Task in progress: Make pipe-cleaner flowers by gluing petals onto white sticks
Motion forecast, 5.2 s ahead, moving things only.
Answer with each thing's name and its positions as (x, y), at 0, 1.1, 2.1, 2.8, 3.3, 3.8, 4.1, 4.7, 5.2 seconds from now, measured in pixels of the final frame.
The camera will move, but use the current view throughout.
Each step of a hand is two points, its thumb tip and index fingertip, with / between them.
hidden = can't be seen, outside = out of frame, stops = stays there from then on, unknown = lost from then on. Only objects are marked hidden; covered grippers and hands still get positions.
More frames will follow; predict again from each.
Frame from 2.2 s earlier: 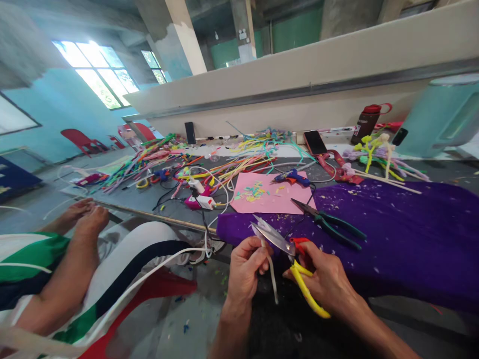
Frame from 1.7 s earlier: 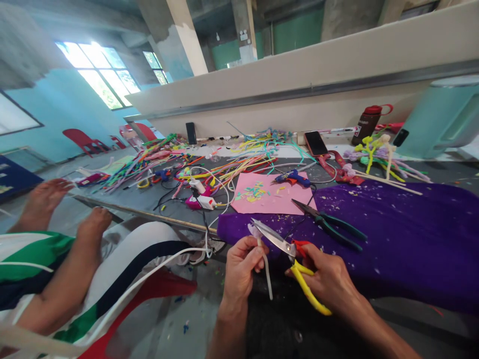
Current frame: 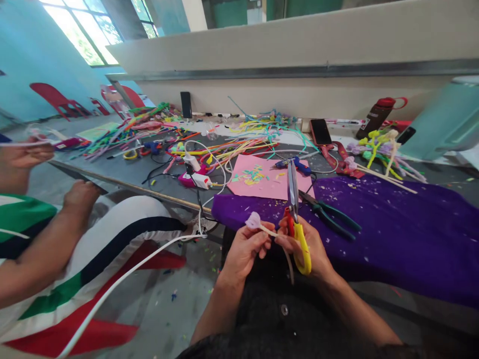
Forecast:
scissors with red and yellow handles: (295, 215) (305, 216) (302, 214) (300, 218) (292, 231) (293, 237) (287, 235) (280, 236) (280, 237)
lilac pipe-cleaner flower on a white stem: (264, 228) (278, 226) (278, 227) (277, 228) (270, 232) (256, 231) (256, 231) (260, 235) (260, 234)
left hand: (269, 234)/(271, 228) (262, 230)/(265, 228) (268, 234)/(266, 231) (255, 222)/(260, 240) (272, 231)/(272, 231) (258, 227)/(261, 231) stops
right hand: (276, 241)/(282, 227) (282, 237)/(289, 225) (281, 237)/(287, 226) (280, 238)/(287, 229) (274, 247)/(281, 236) (290, 257)/(292, 239) (288, 258)/(293, 242) (284, 257)/(289, 239) (283, 258)/(289, 240)

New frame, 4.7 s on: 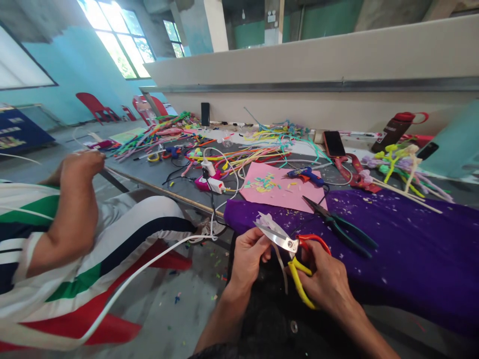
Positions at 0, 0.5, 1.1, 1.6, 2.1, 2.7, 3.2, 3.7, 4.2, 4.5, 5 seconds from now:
scissors with red and yellow handles: (291, 245) (292, 246) (291, 248) (292, 250) (310, 249) (294, 252) stops
lilac pipe-cleaner flower on a white stem: (272, 241) (272, 241) (268, 239) (267, 239) (262, 236) (265, 239) stops
left hand: (271, 236)/(272, 240) (271, 236)/(272, 237) (268, 235)/(267, 239) (267, 235)/(266, 239) (262, 233)/(265, 234) (265, 235)/(266, 238) (266, 236)/(268, 240) (267, 236)/(268, 241) (267, 237)/(269, 240) stops
right hand: (295, 267)/(300, 249) (294, 267)/(300, 250) (296, 269)/(301, 252) (297, 269)/(301, 254) (306, 270)/(310, 263) (297, 273)/(300, 256) stops

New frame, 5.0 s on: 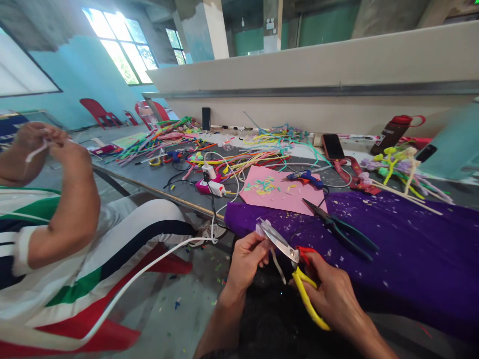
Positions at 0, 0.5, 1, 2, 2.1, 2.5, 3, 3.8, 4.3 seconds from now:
scissors with red and yellow handles: (293, 255) (293, 256) (309, 258) (321, 220) (321, 219) (317, 222) (313, 231) (321, 234) (298, 262)
lilac pipe-cleaner flower on a white stem: (268, 242) (268, 243) (264, 242) (284, 250) (286, 250) (286, 251) (284, 252) (273, 246) (268, 249)
left hand: (270, 241)/(273, 244) (270, 241)/(271, 245) (266, 238)/(270, 240) (287, 252)/(287, 253) (287, 253)/(289, 254) (288, 254)/(289, 255) (289, 254)/(288, 261) (276, 243)/(278, 245) (270, 246)/(272, 250)
right hand: (297, 279)/(299, 262) (297, 278)/(300, 263) (308, 282)/(311, 273) (300, 242)/(306, 227) (300, 242)/(306, 227) (296, 243)/(303, 227) (293, 244)/(301, 231) (303, 253)/(307, 237) (300, 292)/(302, 272)

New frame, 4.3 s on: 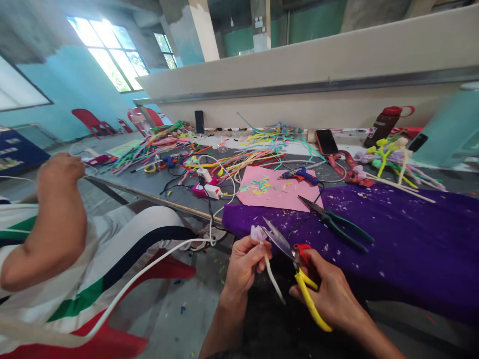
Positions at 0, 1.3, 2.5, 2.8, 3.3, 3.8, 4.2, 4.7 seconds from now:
scissors with red and yellow handles: (296, 259) (294, 257) (311, 250) (290, 229) (281, 233) (292, 237) (287, 241) (300, 256)
lilac pipe-cleaner flower on a white stem: (264, 248) (266, 248) (259, 243) (263, 240) (265, 237) (273, 240) (273, 241) (260, 241)
left hand: (266, 246)/(268, 249) (270, 248)/(271, 252) (261, 242)/(266, 247) (264, 239)/(270, 239) (269, 239)/(271, 236) (275, 244)/(280, 239) (275, 243)/(274, 245) (263, 240)/(264, 240)
right hand: (298, 288)/(299, 269) (294, 282)/(298, 268) (301, 274)/(300, 262) (276, 256)/(281, 243) (270, 250)/(278, 241) (277, 251)/(285, 241) (277, 254)/(283, 242) (299, 282)/(299, 261)

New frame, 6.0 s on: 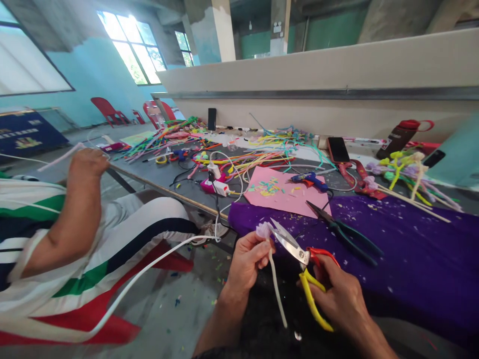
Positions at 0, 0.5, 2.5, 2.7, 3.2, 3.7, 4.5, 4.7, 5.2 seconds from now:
scissors with red and yellow handles: (303, 257) (302, 259) (389, 244) (381, 240) stops
lilac pipe-cleaner flower on a white stem: (268, 245) (269, 246) (278, 238) (307, 254) (314, 259) (293, 230) (284, 236) (283, 236) (280, 238)
left hand: (270, 244)/(270, 245) (271, 246)/(270, 244) (280, 238)/(283, 244) (308, 253)/(309, 261) (318, 259)/(315, 268) (296, 231)/(295, 228) (287, 234)/(286, 231) (286, 235)/(285, 231) (284, 237)/(281, 233)
right hand: (304, 281)/(309, 261) (304, 281)/(307, 263) (401, 251)/(407, 241) (364, 275)/(346, 231) (323, 273)/(307, 249) (297, 242)/(297, 237) (287, 243)/(289, 250) (286, 243)/(289, 251) (285, 245)/(287, 253)

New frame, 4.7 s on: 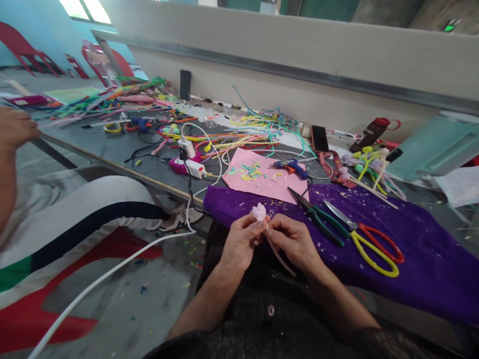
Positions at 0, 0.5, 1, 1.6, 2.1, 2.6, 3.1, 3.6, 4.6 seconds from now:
lilac pipe-cleaner flower on a white stem: (264, 224) (261, 226) (263, 229) (272, 232) (269, 227) (266, 229) (267, 229) (266, 231) (265, 222)
left hand: (267, 223)/(266, 219) (265, 225)/(262, 221) (267, 226)/(267, 226) (275, 235)/(274, 219) (266, 223)/(267, 224) (265, 229)/(264, 228) (267, 228)/(267, 223) (266, 227)/(265, 224) (263, 226)/(266, 222)
right hand: (267, 231)/(269, 240) (265, 234)/(267, 242) (265, 233)/(264, 232) (272, 228)/(273, 236) (269, 229)/(271, 240) (265, 234)/(268, 245) (274, 229)/(264, 219) (275, 227)/(268, 215) (268, 229)/(271, 242)

